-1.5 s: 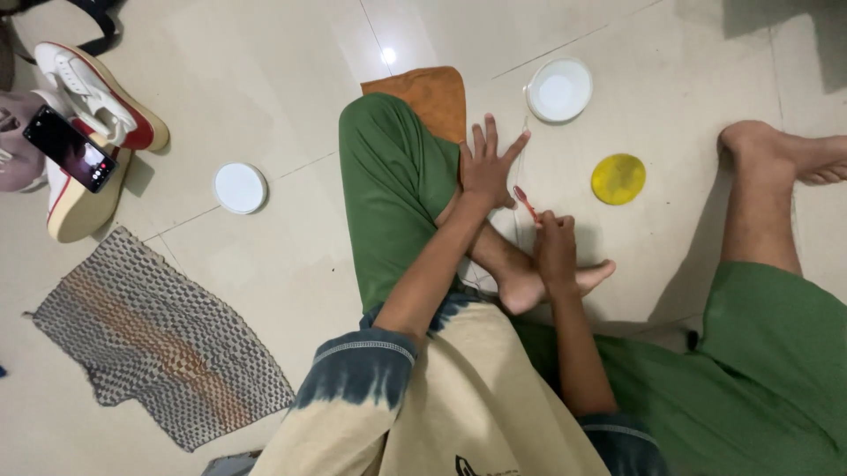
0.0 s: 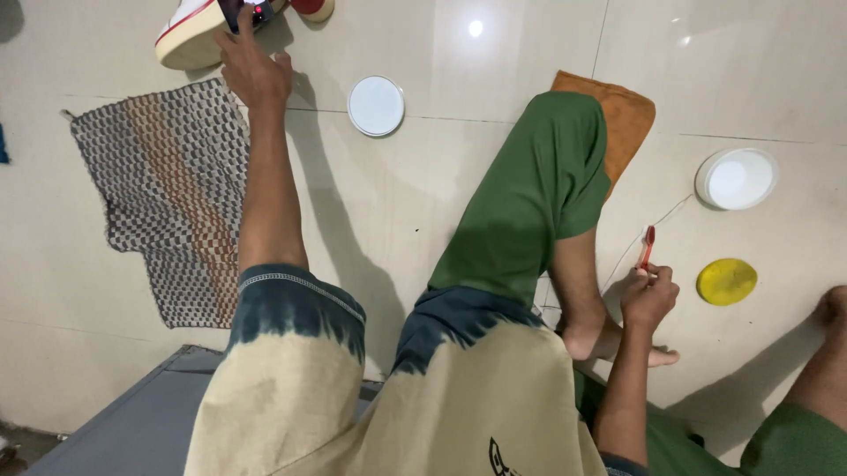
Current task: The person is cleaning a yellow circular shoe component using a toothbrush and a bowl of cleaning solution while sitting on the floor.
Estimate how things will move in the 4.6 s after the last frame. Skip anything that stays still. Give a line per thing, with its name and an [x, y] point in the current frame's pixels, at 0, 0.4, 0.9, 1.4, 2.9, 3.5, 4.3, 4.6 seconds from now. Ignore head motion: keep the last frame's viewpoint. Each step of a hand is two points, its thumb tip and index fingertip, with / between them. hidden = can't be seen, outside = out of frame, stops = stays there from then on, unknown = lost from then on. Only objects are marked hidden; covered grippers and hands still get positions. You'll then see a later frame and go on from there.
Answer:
red toothbrush: [644, 254] [648, 253] [648, 254] [649, 253] [650, 275] [751, 208] [722, 257] [653, 276]
left hand: [279, 55]/[249, 10] [277, 50]/[246, 6] [274, 54]/[240, 5] [274, 57]/[248, 9] [648, 251]/[682, 216] [643, 256]/[686, 208] stops
right hand: [648, 273]/[647, 272] [649, 274]/[647, 272] [649, 273]/[648, 271] [649, 273]/[648, 270] [651, 289]/[652, 282] [744, 237]/[739, 232] [720, 271]/[721, 269] [657, 286]/[655, 286]

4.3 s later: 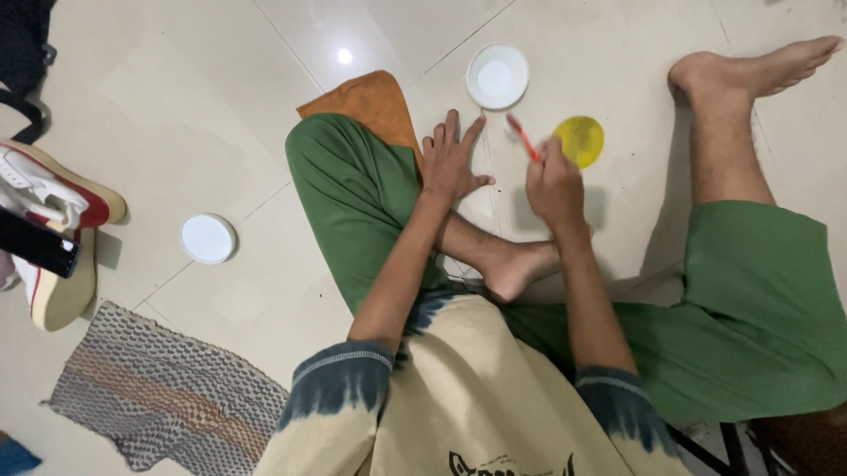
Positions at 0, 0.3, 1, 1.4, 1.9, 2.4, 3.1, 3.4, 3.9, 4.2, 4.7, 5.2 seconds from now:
red toothbrush: [527, 143] [513, 190] [506, 179] [505, 156] [507, 163] [504, 166] [501, 154] [499, 176] [499, 182] [502, 164] [496, 180] [499, 168]
right hand: [533, 156]/[536, 152] [521, 196]/[524, 195] [511, 183]/[517, 186] [511, 165]/[517, 166] [513, 174]/[517, 176] [508, 173]/[515, 177] [506, 164]/[511, 166] [506, 185]/[510, 184] [502, 190]/[508, 191] [506, 176]/[510, 177] [501, 193]/[506, 195] [500, 179]/[507, 180]

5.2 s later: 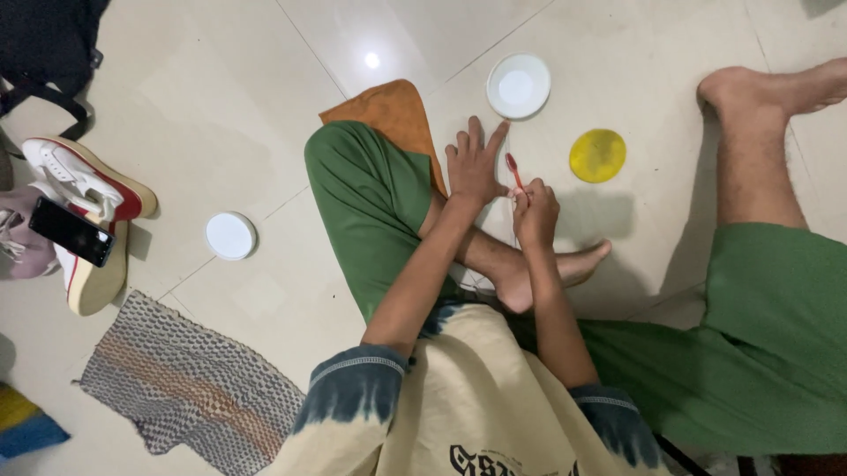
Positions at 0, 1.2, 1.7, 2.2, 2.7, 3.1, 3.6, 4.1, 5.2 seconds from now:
red toothbrush: [517, 178] [519, 166] [525, 157] [521, 172] [520, 185] [522, 182] [521, 177] [523, 172] [518, 162]
right hand: [518, 189]/[525, 191] [522, 180]/[527, 181] [530, 169]/[534, 171] [528, 182]/[533, 183] [526, 196]/[531, 196] [525, 192]/[532, 194] [525, 189]/[532, 192] [530, 184]/[536, 186] [524, 175]/[530, 176]

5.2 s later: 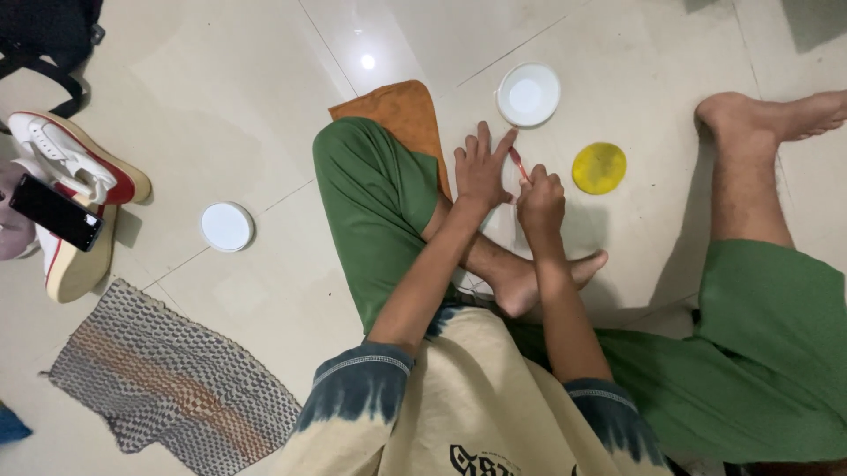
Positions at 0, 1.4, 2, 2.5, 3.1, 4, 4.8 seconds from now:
red toothbrush: [521, 169] [527, 175] [525, 186] [527, 180] [543, 174] [554, 124] [528, 177]
right hand: [526, 182]/[532, 184] [536, 185]/[541, 191] [533, 194]/[539, 197] [534, 189]/[539, 191] [550, 186]/[561, 187] [563, 150]/[565, 138] [536, 187]/[537, 188]

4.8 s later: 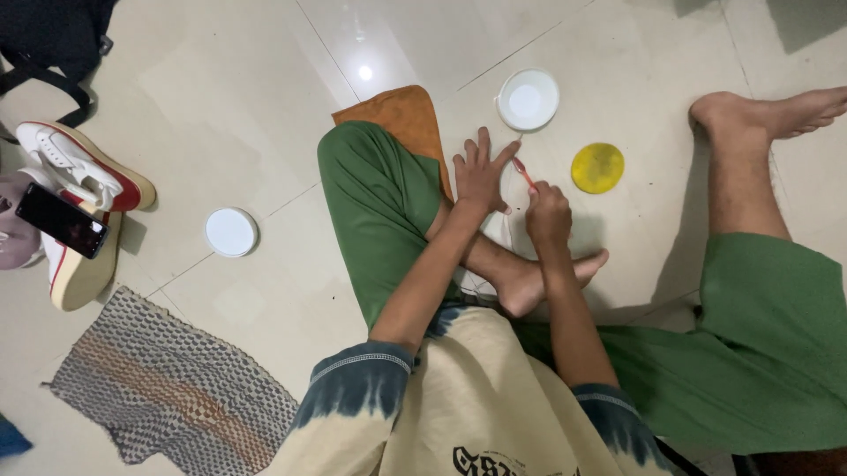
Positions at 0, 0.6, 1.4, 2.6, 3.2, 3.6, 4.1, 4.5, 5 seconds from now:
right hand: [535, 188]/[536, 189] [531, 192]/[532, 193] [523, 199]/[523, 203] [532, 198]/[532, 201] [540, 183]/[544, 190] [544, 197]/[546, 204] [537, 194]/[540, 199] [538, 183]/[542, 186] [540, 178]/[544, 184]

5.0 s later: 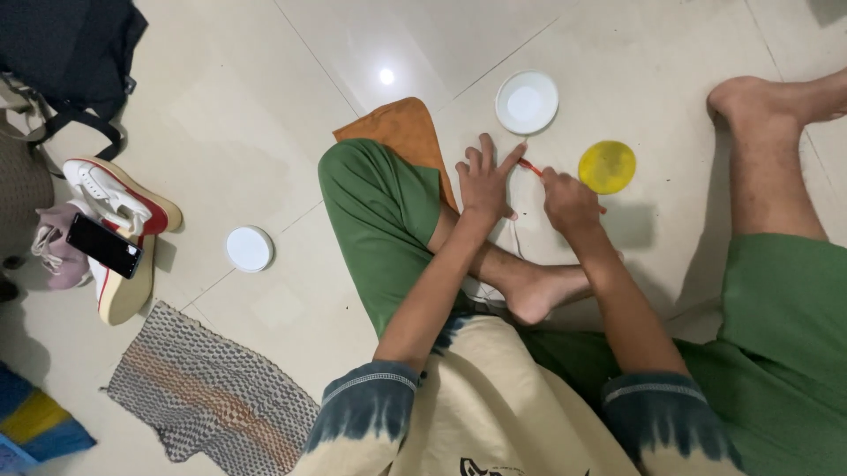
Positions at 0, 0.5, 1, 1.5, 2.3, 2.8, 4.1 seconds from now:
red toothbrush: [536, 171] [538, 169] [530, 207] [520, 207] [519, 202] [520, 208] [518, 210]
white shoelace: [513, 226] [512, 224] [498, 230] stops
left hand: [511, 218]/[521, 143] [512, 217]/[521, 142] [497, 223]/[492, 151] [495, 225]/[500, 152] [495, 225]/[501, 150] [495, 224]/[504, 149] [493, 224]/[509, 148]
right hand: [545, 180]/[550, 186] [547, 178]/[549, 180] [546, 210]/[545, 209] [532, 211]/[540, 212] [530, 206]/[547, 208] [532, 213]/[549, 215] [530, 219]/[539, 227]

